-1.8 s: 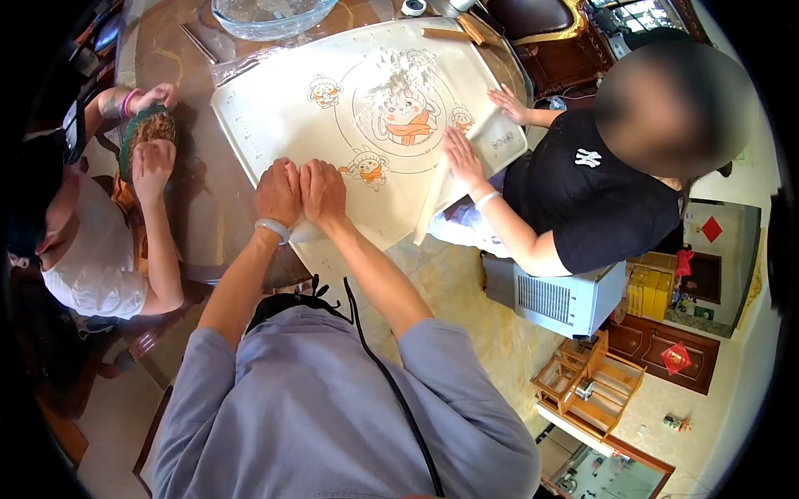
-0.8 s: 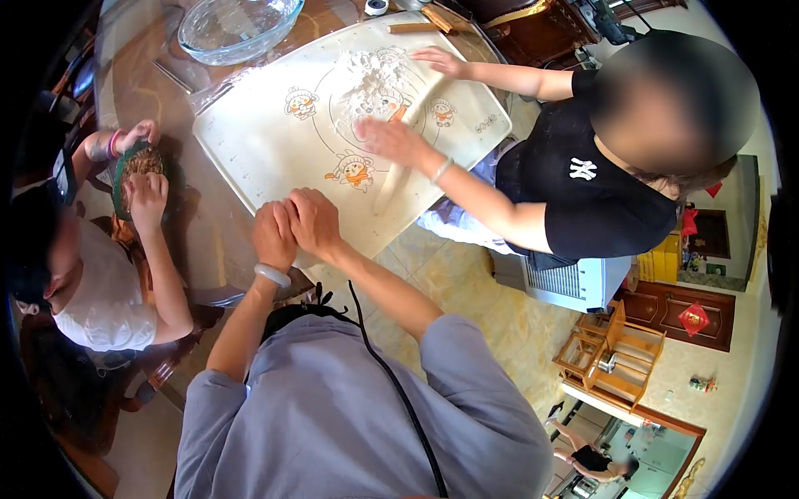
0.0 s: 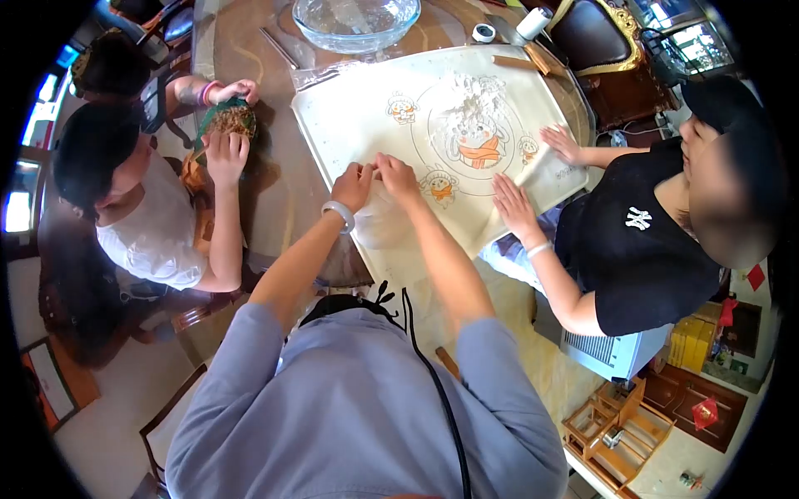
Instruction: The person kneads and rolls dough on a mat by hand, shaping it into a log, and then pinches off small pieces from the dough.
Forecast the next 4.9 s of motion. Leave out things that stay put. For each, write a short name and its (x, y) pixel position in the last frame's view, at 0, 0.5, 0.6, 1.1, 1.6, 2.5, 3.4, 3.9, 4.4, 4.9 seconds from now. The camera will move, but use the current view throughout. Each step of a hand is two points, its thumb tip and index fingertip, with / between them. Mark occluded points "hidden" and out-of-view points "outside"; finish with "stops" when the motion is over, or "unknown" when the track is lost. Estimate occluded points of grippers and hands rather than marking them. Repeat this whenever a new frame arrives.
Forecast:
large ball of dough: (378, 215) (380, 232) (380, 226) (383, 224) (390, 235) (392, 242) (393, 241) (388, 232) (390, 225) (394, 232)
left hand: (365, 163)/(364, 174) (377, 195)/(374, 197) (375, 185)/(372, 190) (368, 171)/(374, 192) (385, 212)/(387, 200) (387, 225)/(387, 211) (395, 214)/(386, 201) (392, 234)/(388, 195) (396, 220)/(386, 188) (390, 232)/(393, 201)
right hand: (378, 156)/(377, 166) (375, 191)/(379, 181) (373, 179)/(378, 168) (391, 165)/(387, 169) (386, 204)/(387, 193) (388, 221)/(388, 209) (392, 191)/(394, 195) (395, 200)/(393, 191) (390, 184)/(393, 193) (400, 197)/(396, 197)

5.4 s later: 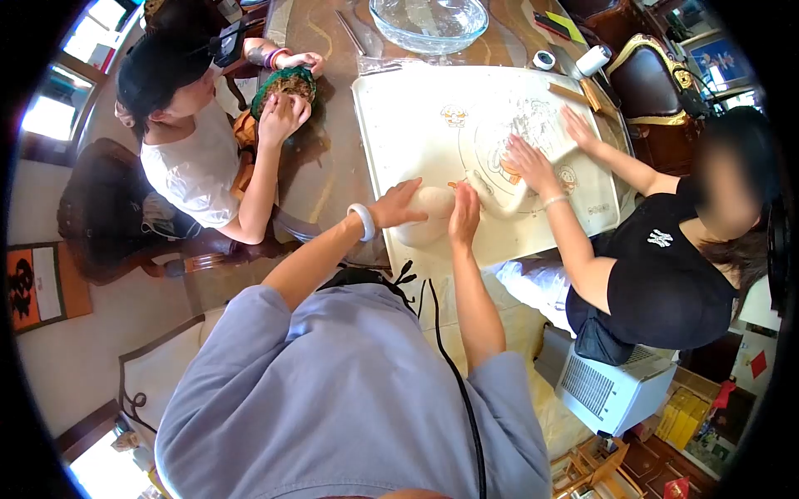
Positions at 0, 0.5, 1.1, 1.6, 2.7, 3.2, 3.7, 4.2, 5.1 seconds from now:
large ball of dough: (423, 213) (430, 220) (419, 218) (424, 211) (413, 223) (410, 226) (413, 219) (412, 216) (407, 223)
left hand: (424, 218)/(419, 177) (415, 236)/(420, 198) (418, 228)/(401, 217) (424, 180)/(422, 178) (414, 191)/(413, 191) (412, 200)/(413, 191) (421, 197)/(417, 183) (417, 209)/(420, 183) (391, 239)/(411, 197)
right hand: (459, 190)/(458, 183) (448, 212)/(457, 209) (410, 174)/(414, 158) (438, 171)/(430, 181) (430, 178)/(427, 187) (412, 195)/(413, 182) (430, 177)/(425, 180) (420, 195)/(432, 182) (404, 254)/(419, 196)

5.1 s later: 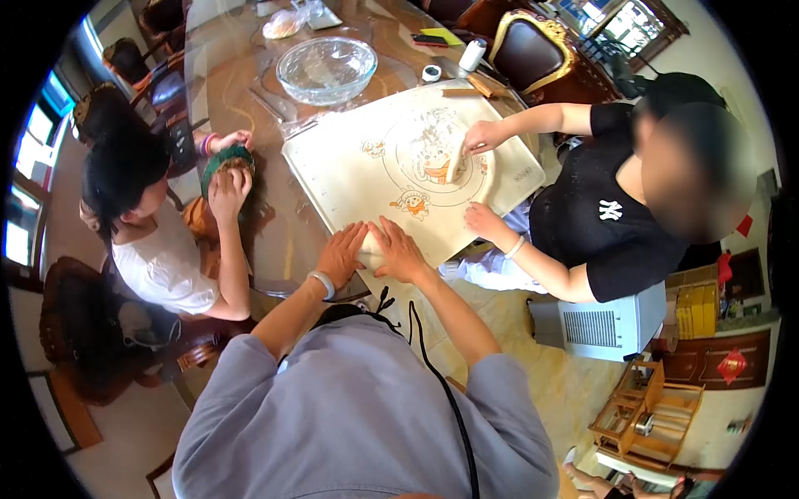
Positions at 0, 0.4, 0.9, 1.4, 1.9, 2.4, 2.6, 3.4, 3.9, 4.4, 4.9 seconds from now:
right hand: (377, 276)/(372, 222) (375, 278)/(371, 226) (375, 278)/(371, 226) (376, 279)/(370, 226) (377, 278)/(369, 225) (378, 277)/(369, 224) (377, 273)/(371, 222) (376, 279)/(372, 239) stops

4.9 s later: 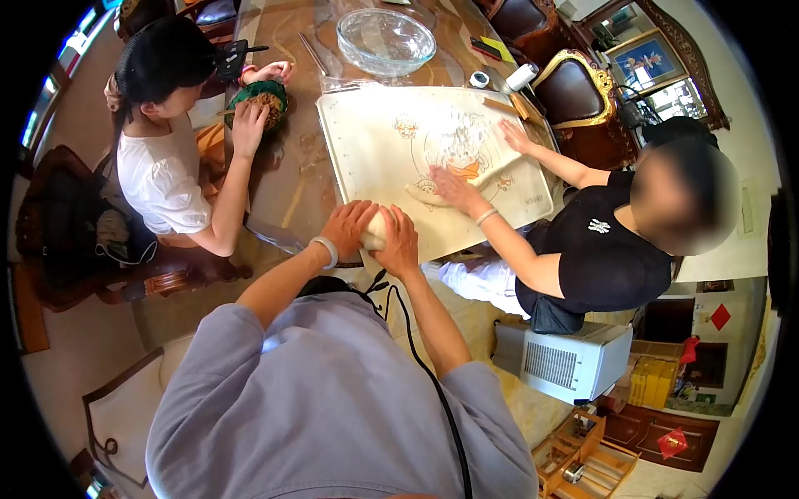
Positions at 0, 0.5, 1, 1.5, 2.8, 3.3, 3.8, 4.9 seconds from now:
large ball of dough: (373, 230) (373, 228) (375, 228) (374, 230) (373, 229) (374, 229) (379, 215) (384, 179)
left hand: (369, 243)/(375, 204) (365, 241)/(375, 203) (363, 240)/(376, 204) (358, 243)/(376, 206) (360, 243)/(376, 204) (360, 242)/(377, 205) (363, 226)/(378, 187) (389, 163)/(390, 152)

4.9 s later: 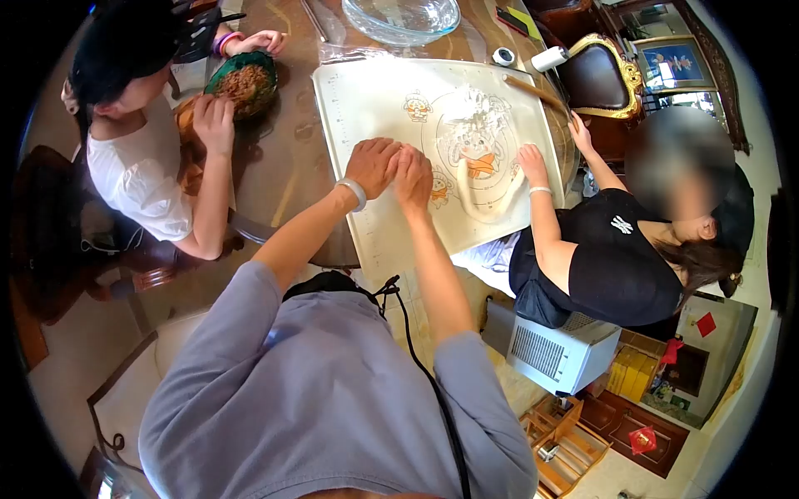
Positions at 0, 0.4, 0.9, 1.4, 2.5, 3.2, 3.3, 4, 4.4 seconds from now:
large ball of dough: (390, 178) (396, 166) (399, 165) (381, 202) (378, 188) stops
left hand: (396, 160)/(397, 145) (398, 143)/(394, 142) (403, 128)/(392, 140) (383, 188)/(383, 173) (348, 205)/(341, 178) (346, 240)/(346, 212) (346, 246)/(346, 213) (346, 255)/(345, 215) (347, 255)/(345, 216)
right hand: (403, 153)/(403, 147) (413, 139)/(410, 139) (421, 127)/(412, 138) (384, 185)/(391, 183) (400, 200)/(412, 179) (399, 210)/(413, 185) stops

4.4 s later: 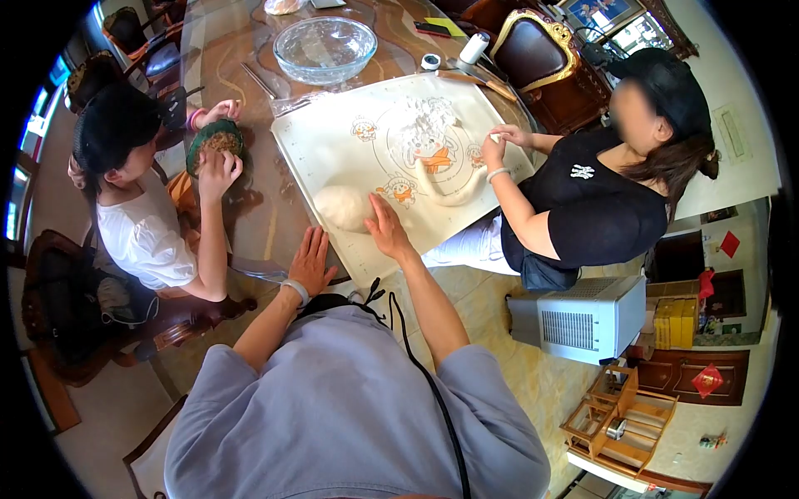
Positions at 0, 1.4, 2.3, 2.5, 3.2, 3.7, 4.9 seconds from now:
small pinched piece of dough: hidden hidden hidden hidden hidden (418, 160) (402, 154)

